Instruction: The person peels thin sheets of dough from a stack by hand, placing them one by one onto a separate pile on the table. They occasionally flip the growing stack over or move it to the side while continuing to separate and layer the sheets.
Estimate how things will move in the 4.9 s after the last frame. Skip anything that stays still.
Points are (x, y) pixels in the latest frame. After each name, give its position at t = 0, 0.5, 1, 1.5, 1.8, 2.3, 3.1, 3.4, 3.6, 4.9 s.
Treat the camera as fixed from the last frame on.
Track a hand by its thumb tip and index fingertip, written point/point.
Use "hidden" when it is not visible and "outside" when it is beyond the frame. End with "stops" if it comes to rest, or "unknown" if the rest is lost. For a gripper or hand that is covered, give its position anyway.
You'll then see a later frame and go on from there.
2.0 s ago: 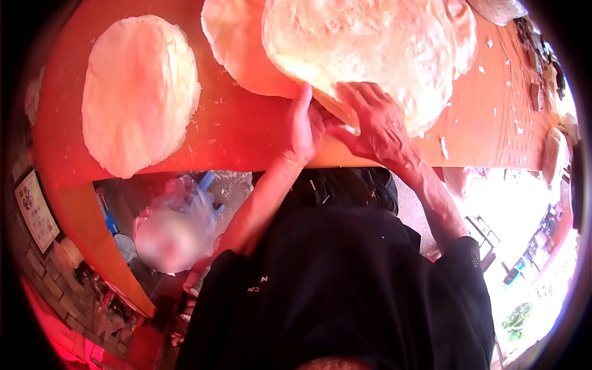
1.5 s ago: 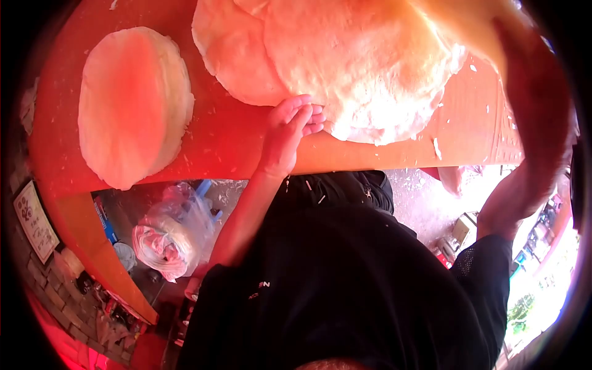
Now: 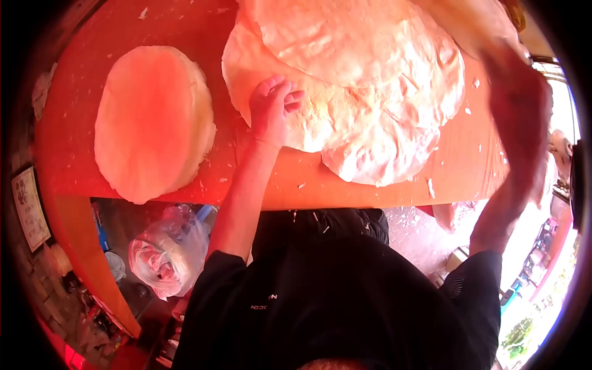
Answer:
bunch of thin round dough sheets: (462, 20) outside (328, 13) (325, 25) (325, 12) (325, 39) (341, 26) (406, 6) (364, 15) (390, 8)
left hand: (285, 81)/(287, 79) (287, 62)/(289, 62) (287, 55)/(287, 54) (291, 50)/(302, 51) (295, 39)/(305, 38) (294, 57)/(304, 52) (279, 70)/(284, 69) (282, 55)/(285, 57) (286, 46)/(284, 49) (254, 128)/(252, 121)
right hand: (491, 61)/(487, 42) outside (351, 46)/(339, 40) (331, 63)/(327, 43) (337, 46)/(340, 46) (336, 83)/(348, 87) (381, 32)/(384, 26) (408, 11)/(422, 16) (410, 3)/(415, 3) (364, 49)/(353, 42)

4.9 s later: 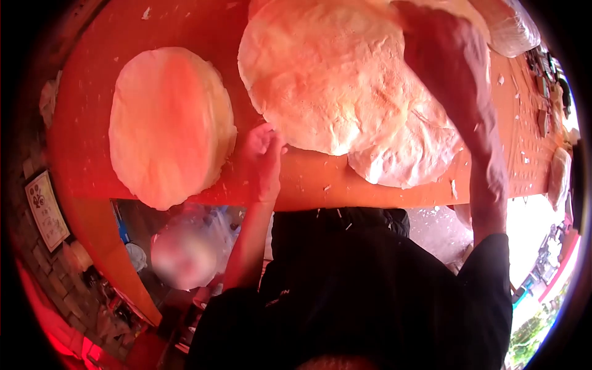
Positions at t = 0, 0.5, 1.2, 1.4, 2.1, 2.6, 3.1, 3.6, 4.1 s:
bunch of thin round dough sheets: (426, 9) (331, 73) (350, 68) (340, 74) (343, 68) (384, 85) (353, 77) (342, 82) (353, 85)
left hand: (278, 132)/(275, 124) (279, 133)/(282, 128) (275, 135)/(288, 126) (264, 132)/(283, 122) (292, 121)/(310, 114) (302, 117)/(313, 110) (287, 139)/(290, 134) (276, 138)/(294, 133) (289, 133)/(313, 119)
right hand: (398, 53)/(386, 45) (340, 138)/(334, 131) (325, 146)/(309, 118) (311, 152)/(294, 113) (333, 128)/(324, 115) (399, 82)/(391, 61) (337, 136)/(333, 129) (314, 150)/(307, 131) (332, 159)/(330, 155)

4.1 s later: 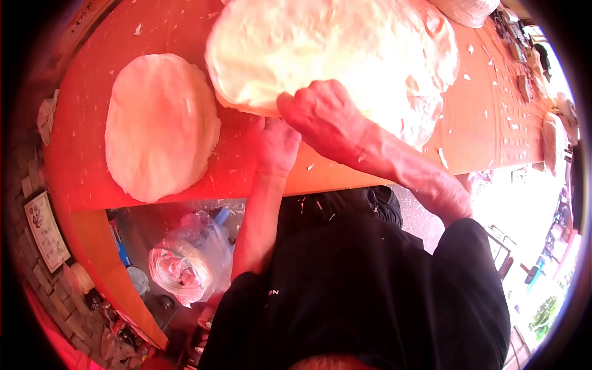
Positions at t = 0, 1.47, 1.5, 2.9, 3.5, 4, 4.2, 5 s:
bunch of thin round dough sheets: (310, 51) (310, 90) (311, 90) (239, 93) (148, 135) (160, 134) (159, 126) (154, 124)
left hand: (263, 106)/(284, 93) (244, 110)/(241, 103) (244, 109)/(241, 102) (151, 132)/(162, 109) (115, 183)/(117, 178) (115, 173)/(124, 162) (120, 171)/(128, 158) (138, 184)/(138, 176)
right hand: (298, 112)/(294, 105) (396, 58)/(399, 53) (405, 63)/(404, 62) outside (169, 94)/(176, 82) (176, 80)/(186, 75) (170, 83)/(190, 73) (392, 22)/(406, 19)

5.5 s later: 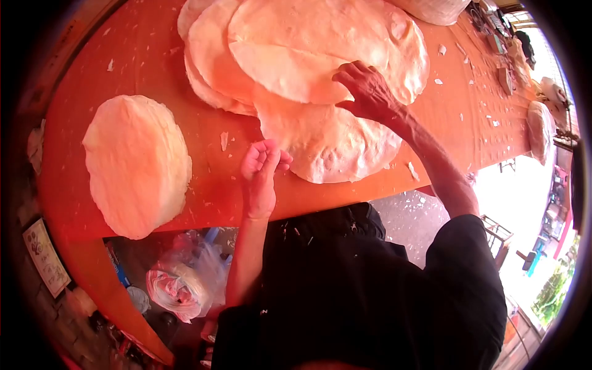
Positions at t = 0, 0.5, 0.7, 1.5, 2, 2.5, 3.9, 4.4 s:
bunch of thin round dough sheets: (310, 51) (304, 35) (342, 17) (315, 64) (316, 90) (314, 84) (379, 47) (318, 110)
thin round dough sheet: (328, 139) (328, 139) (328, 139) (302, 124) hidden hidden hidden hidden
left hand: (276, 149)/(277, 144) (282, 143)/(284, 139) (276, 132)/(288, 127) (259, 135)/(273, 118) (279, 131)/(289, 117) (298, 128)/(299, 118) (279, 162)/(282, 152) (266, 165)/(275, 153)
right hand: (342, 95)/(339, 78) (335, 67)/(330, 63) (351, 41)/(338, 40) (332, 114)/(325, 100) (310, 150)/(309, 120) (312, 125)/(310, 108) (389, 80)/(380, 70) (305, 170)/(309, 167)

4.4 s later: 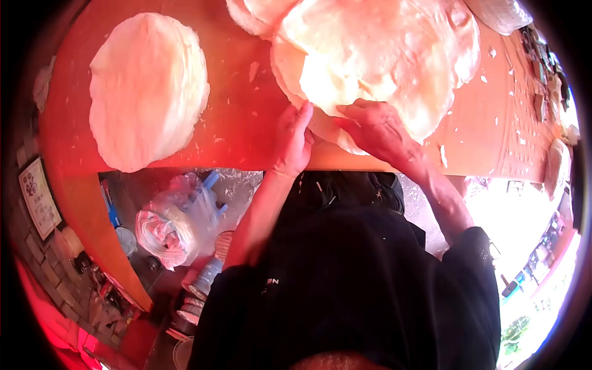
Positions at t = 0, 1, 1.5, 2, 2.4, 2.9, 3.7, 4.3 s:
bunch of thin round dough sheets: (370, 60) (363, 51) (506, 61) (378, 55) (363, 67) (386, 35) (462, 10) (432, 25)
left hand: (302, 102)/(313, 93) (320, 103)/(317, 93) (316, 105)/(312, 95) (299, 104)/(309, 96) (308, 107)/(315, 96) (348, 49)/(361, 48) (393, 48)/(394, 49) (406, 50)/(410, 52)
right hand: (345, 118)/(349, 117) (357, 88)/(351, 88) unknown

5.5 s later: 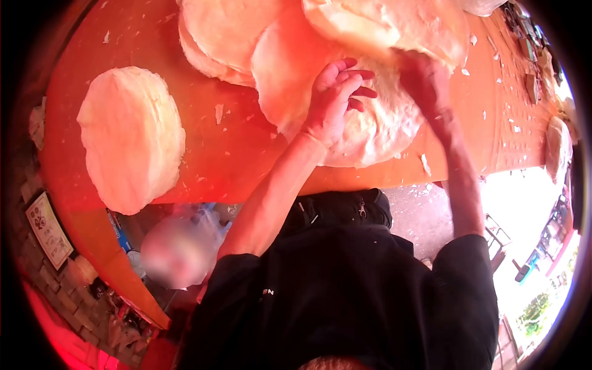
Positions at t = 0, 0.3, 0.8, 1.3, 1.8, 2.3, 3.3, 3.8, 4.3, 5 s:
bunch of thin round dough sheets: (384, 26) (384, 39) (347, 80) (344, 84) (350, 93) (260, 108) (196, 140) (116, 155) (124, 155) (126, 142)
left hand: (355, 79)/(354, 68) (280, 132)/(271, 122) (271, 124)/(280, 127) (298, 132)/(295, 114) (346, 167)/(342, 151) (170, 153)/(177, 130) (139, 170)/(134, 154) (101, 194)/(100, 188) (98, 197)/(104, 183) (115, 195)/(114, 184)
right hand: (408, 65)/(397, 48) (404, 91)/(393, 85) (346, 147)/(343, 139) (280, 117)/(312, 90) (330, 111)/(341, 109) (366, 55)/(357, 54) (281, 9)/outside (126, 107)/(131, 101) (139, 86)/(134, 81) (130, 88)/(144, 80)

